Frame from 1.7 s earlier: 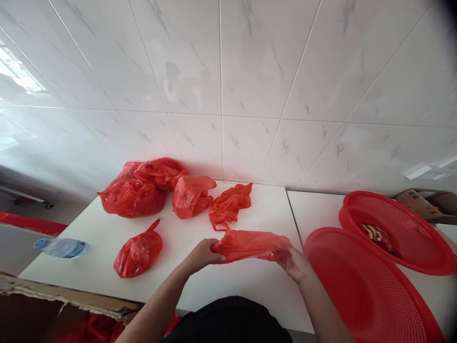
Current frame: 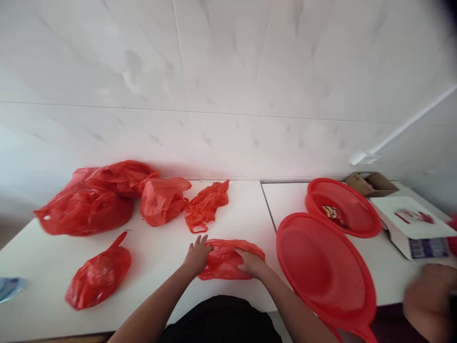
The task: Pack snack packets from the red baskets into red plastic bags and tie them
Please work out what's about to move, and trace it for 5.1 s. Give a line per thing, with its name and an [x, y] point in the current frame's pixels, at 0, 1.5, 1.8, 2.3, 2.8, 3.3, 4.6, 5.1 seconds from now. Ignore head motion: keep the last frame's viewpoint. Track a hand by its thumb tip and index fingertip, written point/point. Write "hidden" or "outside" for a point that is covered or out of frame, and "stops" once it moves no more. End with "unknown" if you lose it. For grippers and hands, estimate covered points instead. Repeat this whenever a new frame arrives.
red plastic bag: [230, 259] [236, 255] [228, 255] [229, 247] [223, 246] [224, 247] [223, 243] [223, 243]
red plastic basket: [325, 272] [325, 272] [325, 272] [325, 272] [325, 272] [325, 272] [325, 272] [329, 244]
left hand: [201, 262]/[213, 251] [215, 260]/[227, 253] [203, 265]/[213, 254] [216, 259]/[219, 262] [204, 262]/[207, 262] [208, 270]/[217, 252] [283, 270]/[278, 261] [299, 245]/[295, 248]
right hand: [239, 267]/[232, 250] [232, 267]/[228, 247] [235, 267]/[223, 252] [234, 237]/[233, 233] [244, 233]/[246, 234] [247, 238]/[245, 244] [364, 224]/[368, 231] unknown

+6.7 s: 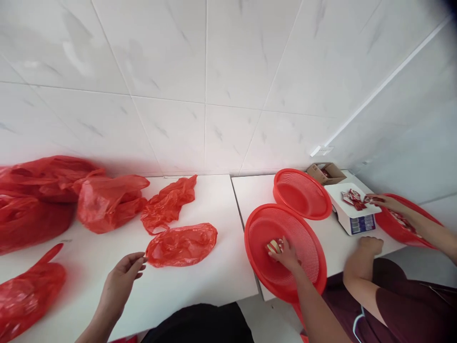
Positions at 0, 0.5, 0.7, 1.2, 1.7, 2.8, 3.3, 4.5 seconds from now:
red plastic bag: [181, 245] [181, 245] [181, 245] [187, 246] [181, 247] [177, 250] [180, 239] [174, 256]
bunch of yellow and red snack packets: hidden hidden hidden [163, 251] [136, 251] [136, 251] [136, 251] hidden
left hand: [146, 258]/[146, 256] [144, 263]/[141, 256] [148, 261]/[142, 254] [153, 258]/[149, 251] [152, 256]/[154, 252] [154, 254]/[156, 251] [136, 233]/[140, 232] [169, 258]/[172, 267]

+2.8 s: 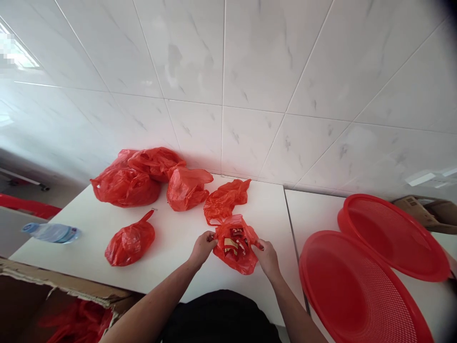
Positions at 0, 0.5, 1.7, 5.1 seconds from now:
red plastic bag: [236, 246] [250, 238] [248, 253] [157, 244]
red plastic bag: [221, 204] [221, 204] [221, 204] [221, 217]
left hand: [217, 242]/[218, 240] [219, 221]/[220, 221] [242, 253]/[244, 262] [213, 215]/[214, 216]
right hand: [253, 244]/[253, 241] [294, 236]/[294, 238] [248, 239]/[248, 263] unknown

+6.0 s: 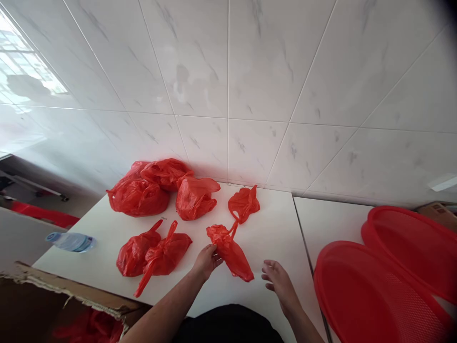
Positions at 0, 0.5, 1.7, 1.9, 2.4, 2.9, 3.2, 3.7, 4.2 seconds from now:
red plastic bag: [231, 252] [244, 258] [247, 264] [245, 266] [247, 255] [250, 270] [250, 262] [254, 261] [257, 269]
left hand: [218, 245]/[217, 247] [220, 249]/[220, 249] [229, 242]/[225, 239] [229, 241]/[224, 244] [252, 274]/[253, 267] [241, 272]/[242, 266] [240, 251]/[241, 237] [228, 237]/[221, 225] [235, 244]/[231, 248]

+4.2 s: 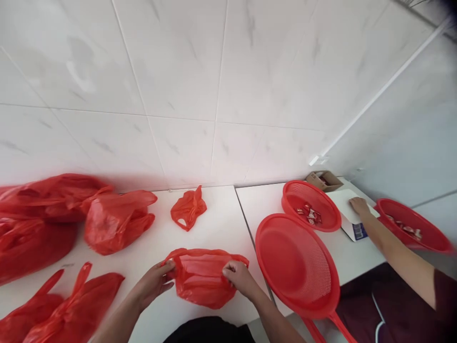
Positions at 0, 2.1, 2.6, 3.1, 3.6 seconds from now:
red plastic bag: [205, 276] [199, 256] [203, 251] stops
left hand: [177, 262]/[175, 267] [166, 260]/[169, 263] [174, 261]/[169, 275] stops

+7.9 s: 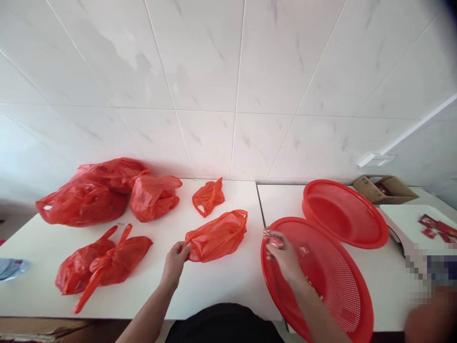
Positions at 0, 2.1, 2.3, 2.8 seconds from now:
bunch of red and white snack packets: [273, 241] [212, 245] stops
small red snack packets: [305, 251] [294, 250] [292, 252] [225, 247]
right hand: [269, 246]/[270, 236] [292, 250]/[295, 248] [288, 244]/[293, 242] [225, 234]/[230, 227]

